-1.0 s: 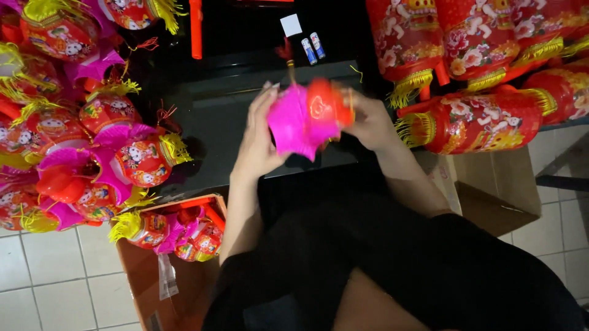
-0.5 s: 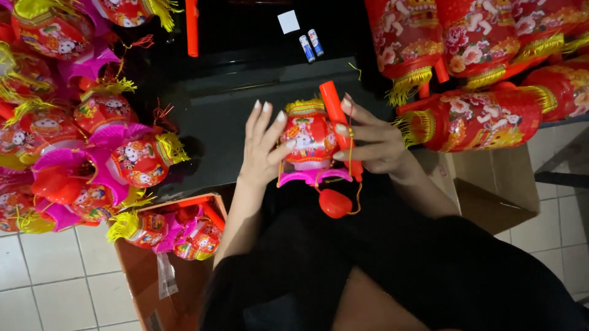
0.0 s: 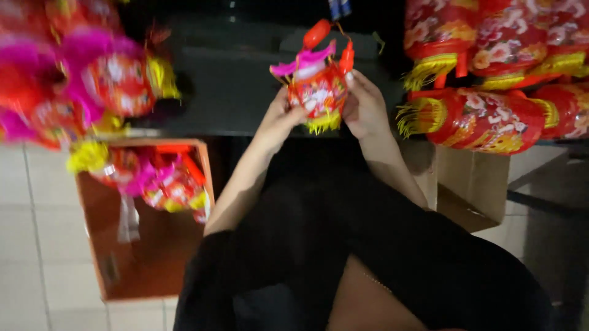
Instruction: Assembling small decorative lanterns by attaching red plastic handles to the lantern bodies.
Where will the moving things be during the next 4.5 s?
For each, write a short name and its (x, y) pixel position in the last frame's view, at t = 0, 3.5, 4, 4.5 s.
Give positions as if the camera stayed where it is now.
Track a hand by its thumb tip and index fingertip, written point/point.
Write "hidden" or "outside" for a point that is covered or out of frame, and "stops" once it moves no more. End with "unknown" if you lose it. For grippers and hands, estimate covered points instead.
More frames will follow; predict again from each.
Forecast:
small red lantern with pink top and yellow fringe: (318, 92) (297, 55) (335, 102) (296, 35)
red plastic lantern handle: (347, 59) hidden outside outside
left hand: (314, 102)/(308, 85) (263, 41)/outside (318, 62)/(319, 65) outside

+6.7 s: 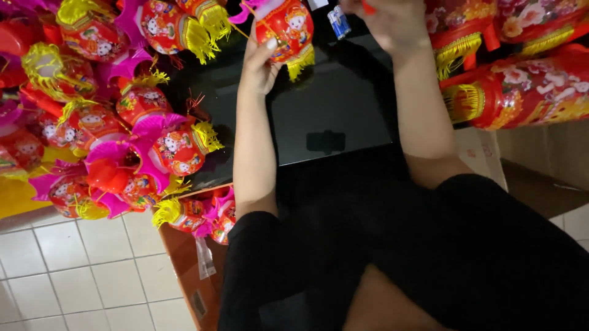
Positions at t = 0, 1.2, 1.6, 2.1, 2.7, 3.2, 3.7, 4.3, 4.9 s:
small red lantern with pink top and yellow fringe: (283, 29) (337, 39) (330, 40) (369, 14) (314, 38) (292, 41) (305, 66) (304, 57) (311, 55)
red plastic lantern handle: (367, 6) (379, 34) (370, 33) (397, 25) (353, 46) (359, 50) (375, 29) (371, 38) (369, 43)
left hand: (277, 44)/(273, 8) (344, 86)/(345, 43) (344, 77)/(338, 72) (326, 67)/(334, 61) (325, 62)/(304, 28) (273, 54)/(286, 37) (276, 77)/(294, 53) (283, 74)/(300, 50) (292, 73)/(304, 46)
right hand: (367, 2)/outside (346, 69)/(346, 15) (338, 70)/(336, 34) (379, 39)/(364, 30) (327, 79)/(334, 70) (361, 47)/(337, 49) (361, 45)/(368, 39) (372, 43)/(358, 56) (374, 37)/(359, 59)

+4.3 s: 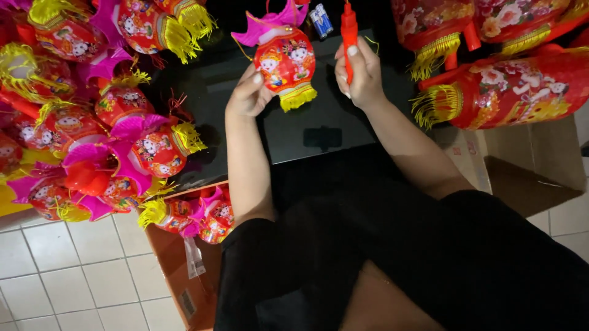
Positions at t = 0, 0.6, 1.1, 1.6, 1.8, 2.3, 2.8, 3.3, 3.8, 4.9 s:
small red lantern with pink top and yellow fringe: (284, 60) (291, 59) (285, 49) (292, 49) (290, 45) (282, 45) (305, 102) (276, 87) (209, 63) (209, 63)
red plastic lantern handle: (350, 41) (348, 47) (335, 51) (336, 41) (336, 39) (334, 39) (336, 64) (343, 72) (347, 65) (325, 44)
left hand: (262, 78)/(281, 53) (272, 76)/(285, 49) (291, 83)/(275, 44) (293, 79)/(287, 43) (289, 76)/(281, 38) (304, 74)/(262, 29) (309, 121)/(288, 117) (286, 112)/(260, 85) (306, 104)/(293, 92) (313, 40)/(316, 23)
right hand: (350, 46)/(338, 59) (352, 41)/(339, 62) (335, 65)/(329, 51) (336, 58)/(330, 50) (336, 57)/(329, 56) (334, 50)/(333, 34) (342, 89)/(345, 89) (346, 70)/(332, 61) (350, 56)/(335, 51) (351, 51)/(347, 56)

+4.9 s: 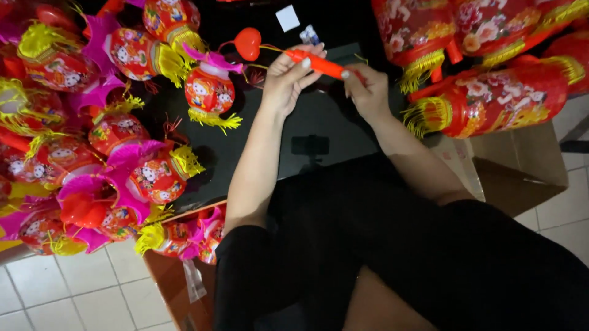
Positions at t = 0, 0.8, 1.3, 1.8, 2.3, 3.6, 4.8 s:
red plastic lantern handle: (320, 65) (320, 67) (318, 71) (314, 70) (311, 77) (284, 81) (287, 83)
blue and white battery: (306, 38) (306, 38) (306, 38) (306, 38) (306, 38) (312, 42) (311, 57)
left hand: (309, 62)/(310, 46) (304, 60)/(305, 47) (301, 64)/(302, 52) (295, 61)/(297, 51) (291, 56)/(293, 65) (274, 47)/(284, 57) (284, 49)/(290, 60)
right hand: (346, 72)/(342, 75) (343, 76)/(335, 65) (336, 83)/(336, 73) (338, 82)/(331, 68) (329, 91)/(323, 86) (306, 43)/(311, 19) (304, 63)/(305, 49)

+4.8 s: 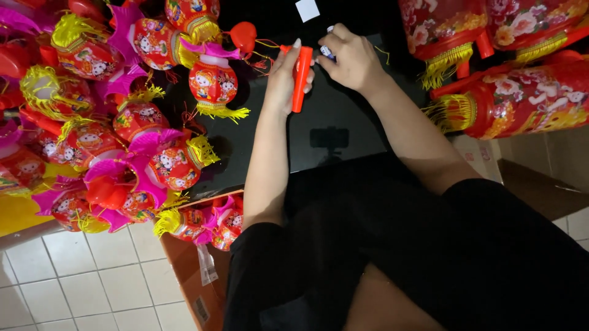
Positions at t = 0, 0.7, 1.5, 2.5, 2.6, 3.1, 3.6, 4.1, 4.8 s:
blue and white battery: (327, 51) (327, 38) (318, 44) hidden hidden hidden hidden hidden hidden
blue and white battery: (330, 39) (330, 39) (330, 39) (330, 39) (330, 39) (330, 39) (337, 13) (335, 22) (348, 25)
left hand: (299, 43)/(304, 53) (298, 43)/(301, 54) (299, 42)/(302, 50) (296, 42)/(300, 50) (297, 44)/(300, 50) (289, 40)/(294, 46) (291, 41)/(295, 47) (293, 42)/(296, 48) (303, 46)/(306, 54)
right hand: (320, 56)/(322, 41) (329, 30)/(326, 20) (326, 37)/(322, 28) (320, 42)/(320, 26) (323, 44)/(320, 30) (302, 52)/(298, 15) (306, 54)/(301, 38) (325, 45)/(311, 18) (318, 42)/(315, 36)

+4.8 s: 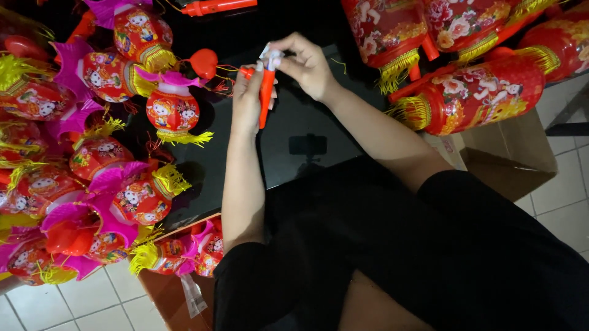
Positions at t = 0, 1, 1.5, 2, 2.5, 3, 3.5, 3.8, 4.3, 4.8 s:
red plastic lantern handle: (266, 95) (246, 78) (250, 69) (254, 69) (253, 74) (249, 66) (254, 71) (255, 67) (256, 72) (259, 66)
left hand: (259, 66)/(264, 73) (215, 65)/(221, 52) (229, 63)/(227, 53) (237, 65)/(230, 50) (236, 64)/(227, 54) (230, 64)/(228, 48) (233, 63)/(228, 52) (236, 64)/(232, 46) (236, 61)/(235, 50) (244, 62)/(241, 49)
right hand: (273, 61)/(269, 55) (263, 92)/(249, 67) (268, 77)/(257, 60) (270, 77)/(259, 62) (267, 83)/(258, 66) (271, 77)/(261, 58) (265, 87)/(260, 65) (268, 77)/(262, 68) (262, 86)/(264, 72) (266, 77)/(270, 67)

